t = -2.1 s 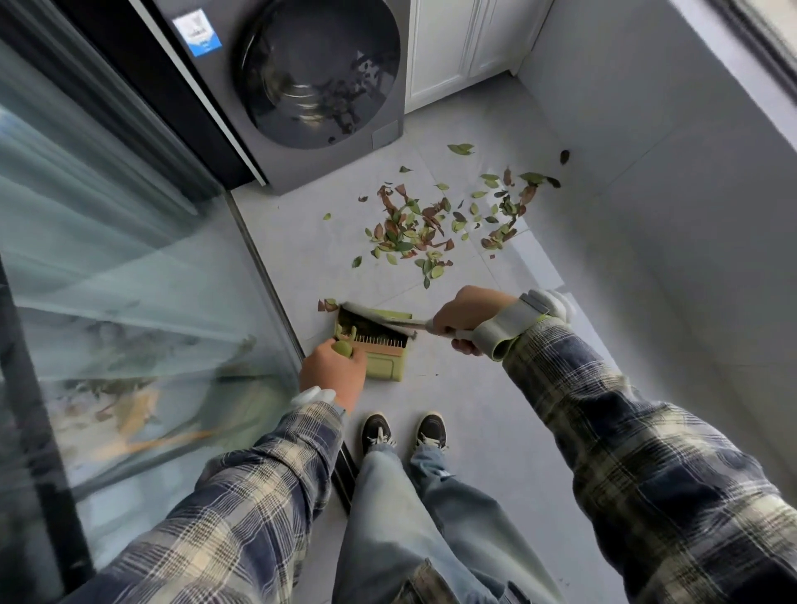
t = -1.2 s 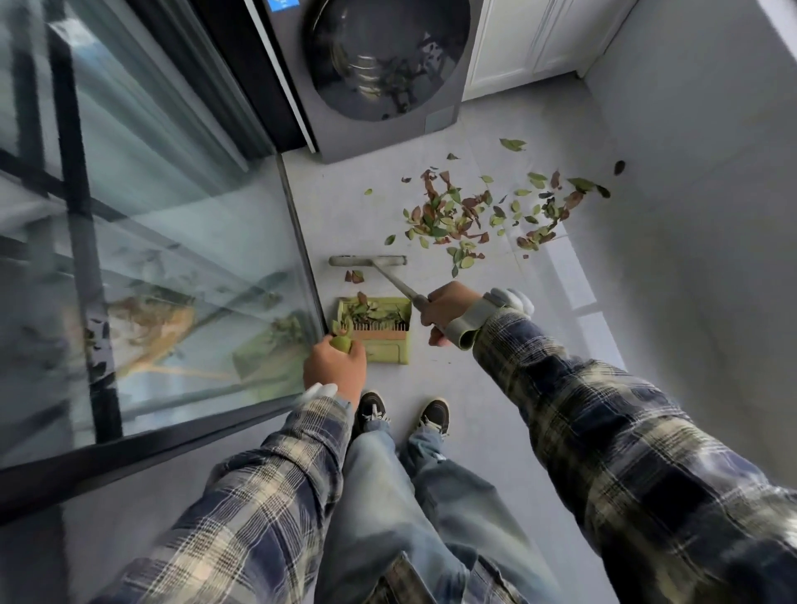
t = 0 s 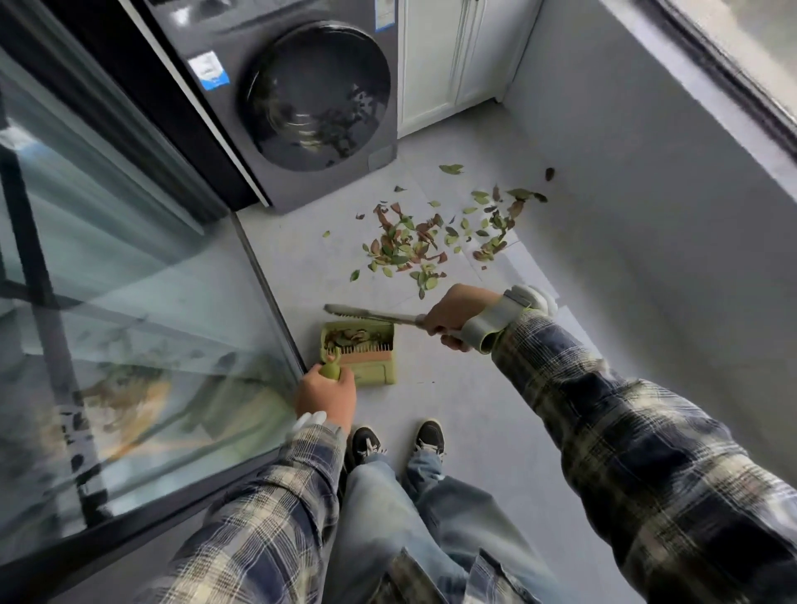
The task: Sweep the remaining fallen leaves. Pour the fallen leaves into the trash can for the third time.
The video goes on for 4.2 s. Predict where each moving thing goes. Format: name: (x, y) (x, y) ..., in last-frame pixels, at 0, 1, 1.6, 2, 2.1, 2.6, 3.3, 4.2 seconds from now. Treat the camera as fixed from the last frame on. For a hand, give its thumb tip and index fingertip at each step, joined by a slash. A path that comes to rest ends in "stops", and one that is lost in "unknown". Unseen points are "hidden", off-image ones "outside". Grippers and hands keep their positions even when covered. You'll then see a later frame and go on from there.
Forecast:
green long-handled dustpan: (357, 355) (639, 463) outside outside outside outside outside outside
grey broom: (386, 316) (759, 494) outside outside outside hidden hidden hidden
left hand: (343, 368)/(343, 381) (623, 425)/(618, 436) outside outside outside unknown
right hand: (429, 327)/(438, 326) (762, 542)/(795, 561) outside outside outside unknown

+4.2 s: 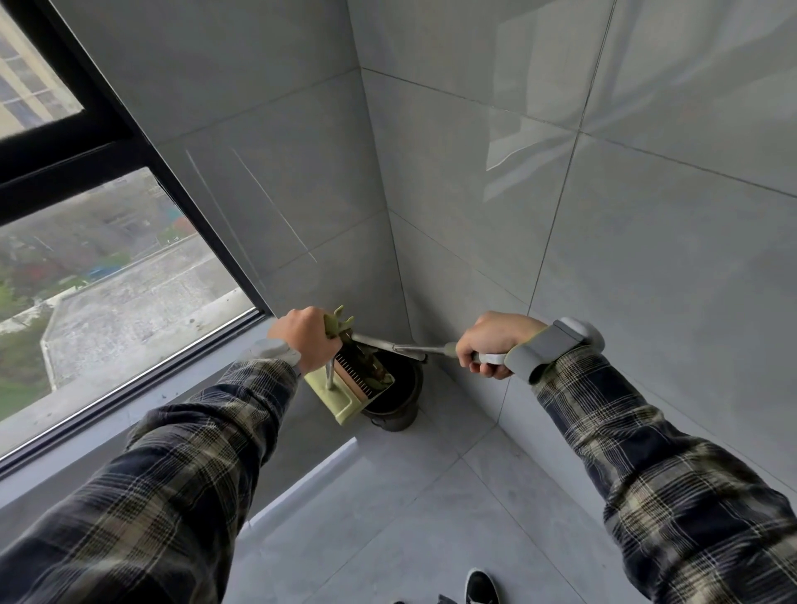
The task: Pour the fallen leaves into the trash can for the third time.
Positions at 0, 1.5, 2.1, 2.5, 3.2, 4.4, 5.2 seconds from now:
green long-handled dustpan: (345, 381) (364, 373) (369, 378) (376, 370) (376, 350) (359, 403) outside
grey broom: (412, 349) (437, 355) (439, 366) (449, 355) (452, 356) (424, 364) outside
left hand: (334, 336)/(332, 346) (356, 372)/(355, 372) (362, 378)/(362, 377) (370, 377)/(367, 374) (381, 377)/(377, 373) (348, 356)/(349, 365) outside
right hand: (468, 362)/(468, 357) (490, 365)/(490, 363) (494, 377)/(495, 373) (507, 362)/(507, 362) (501, 365)/(502, 365) (467, 377)/(466, 369) outside

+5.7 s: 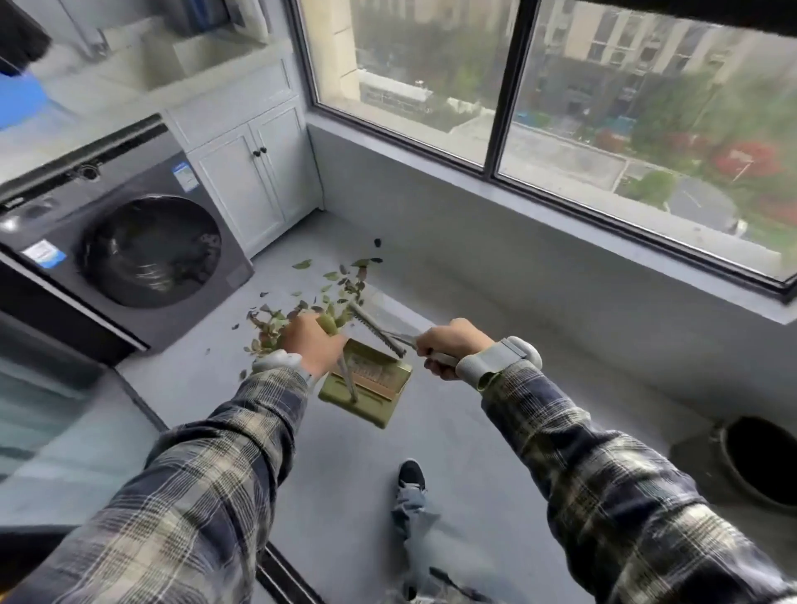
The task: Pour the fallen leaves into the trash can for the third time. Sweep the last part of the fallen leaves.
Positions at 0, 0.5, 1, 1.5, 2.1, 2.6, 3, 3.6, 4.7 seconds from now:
green long-handled dustpan: (364, 382) (253, 315) (186, 333) (173, 326) (159, 316) stops
grey broom: (395, 338) (261, 268) (219, 280) (195, 270) (170, 278) (176, 292) (176, 282) (167, 295) (168, 284)
left hand: (342, 340)/(343, 346) (226, 291)/(224, 296) (170, 313)/(166, 321) (157, 316)/(150, 323) (145, 324)/(146, 329) (147, 318)/(146, 324) stops
right hand: (431, 356)/(435, 352) (294, 287)/(295, 285) (246, 299)/(248, 296) (219, 294)/(219, 294) (182, 294)/(190, 296) (198, 306)/(204, 305) (194, 293)/(205, 295) (187, 301)/(188, 300) (191, 284)/(193, 284)

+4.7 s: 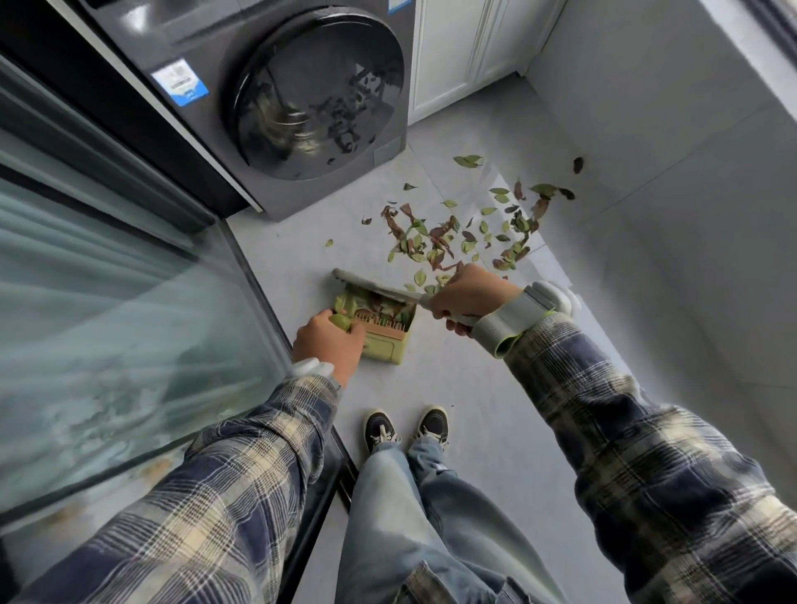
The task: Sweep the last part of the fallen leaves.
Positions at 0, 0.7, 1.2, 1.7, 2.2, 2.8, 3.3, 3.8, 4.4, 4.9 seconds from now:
green long-handled dustpan: (374, 329) (372, 325) (374, 324) (377, 331) (377, 338) (383, 346) (393, 352) (329, 290) (263, 230) (274, 222)
grey broom: (398, 294) (404, 279) (408, 257) (404, 301) (408, 309) (416, 323) (440, 311) (357, 225) (261, 163) (282, 165)
left hand: (355, 324)/(349, 333) (355, 321)/(349, 332) (357, 323)/(351, 332) (359, 325)/(353, 335) (358, 336)/(352, 343) (361, 340)/(356, 352) (356, 343)/(355, 354) (294, 276)/(294, 289) (241, 230)/(241, 241) (253, 231)/(252, 245)
right hand: (436, 310)/(441, 312) (438, 328)/(441, 325) (436, 295)/(437, 294) (445, 314)/(449, 312) (442, 337)/(449, 335) (450, 361)/(455, 360) (478, 342)/(482, 341) (402, 267)/(409, 256) (303, 202)/(307, 206) (324, 188)/(338, 184)

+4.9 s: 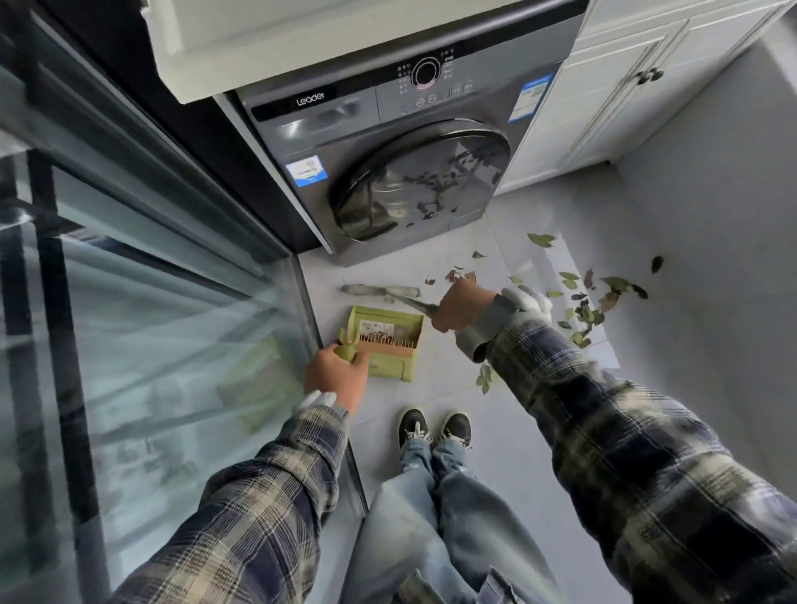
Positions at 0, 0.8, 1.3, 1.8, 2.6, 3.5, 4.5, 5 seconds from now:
green long-handled dustpan: (380, 345) (396, 341) (448, 340) (463, 324) (461, 321) (462, 320) (445, 342) (379, 354)
grey broom: (401, 298) (426, 315) (511, 300) (509, 293) (513, 273) (506, 291) (484, 315) (409, 306)
left hand: (360, 351)/(356, 364) (375, 357)/(373, 364) (426, 346)/(420, 351) (440, 330)/(428, 338) (441, 328)/(433, 333) (442, 325)/(433, 330) (430, 352)/(419, 355) (360, 370)/(352, 383)
right hand: (437, 328)/(451, 326) (474, 328)/(482, 328) (535, 342)/(542, 337) (514, 336)/(524, 335) (534, 332)/(536, 331) (522, 352)/(529, 350) (517, 369)/(522, 370) (426, 348)/(435, 345)

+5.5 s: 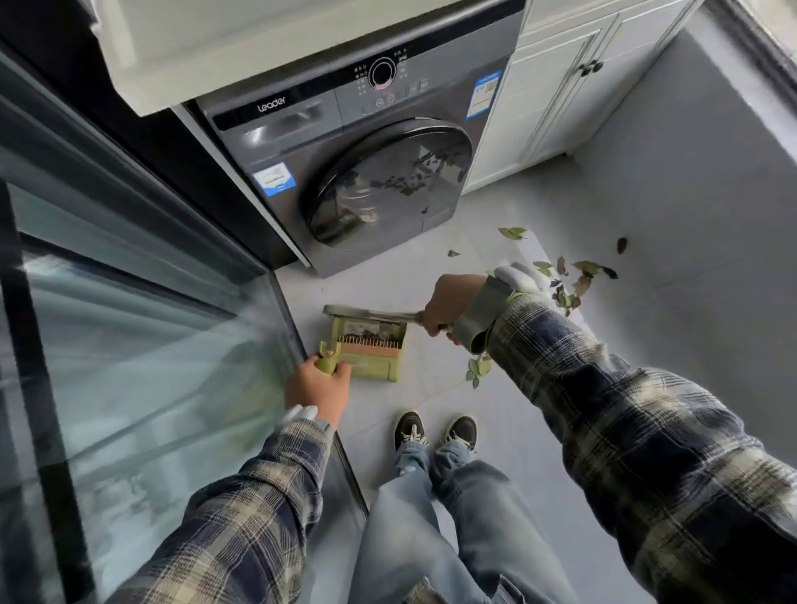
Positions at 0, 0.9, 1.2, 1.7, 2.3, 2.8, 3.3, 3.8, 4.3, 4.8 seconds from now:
green long-handled dustpan: (367, 349) (513, 462) (540, 522) (551, 506) (543, 492) (545, 492) (546, 494) (548, 487) stops
grey broom: (389, 315) (626, 431) (658, 485) (635, 480) (607, 500) (625, 475) (607, 504) (619, 434) (603, 484) (597, 437)
left hand: (342, 363)/(337, 375) (484, 465)/(475, 470) (512, 525)/(501, 514) (519, 510)/(510, 497) (520, 492)/(510, 492) (525, 491)/(515, 493) (524, 489)/(510, 495) (529, 484)/(513, 495) (521, 485)/(507, 493) (524, 483)/(514, 488)
right hand: (429, 318)/(436, 314) (618, 483)/(637, 496) (662, 549)/(666, 547) (656, 563)/(647, 550) (631, 553)/(647, 563) (663, 543)/(660, 536) (646, 555)/(650, 554) (640, 500)/(631, 487) (656, 530)/(658, 534) (615, 499)/(617, 505)

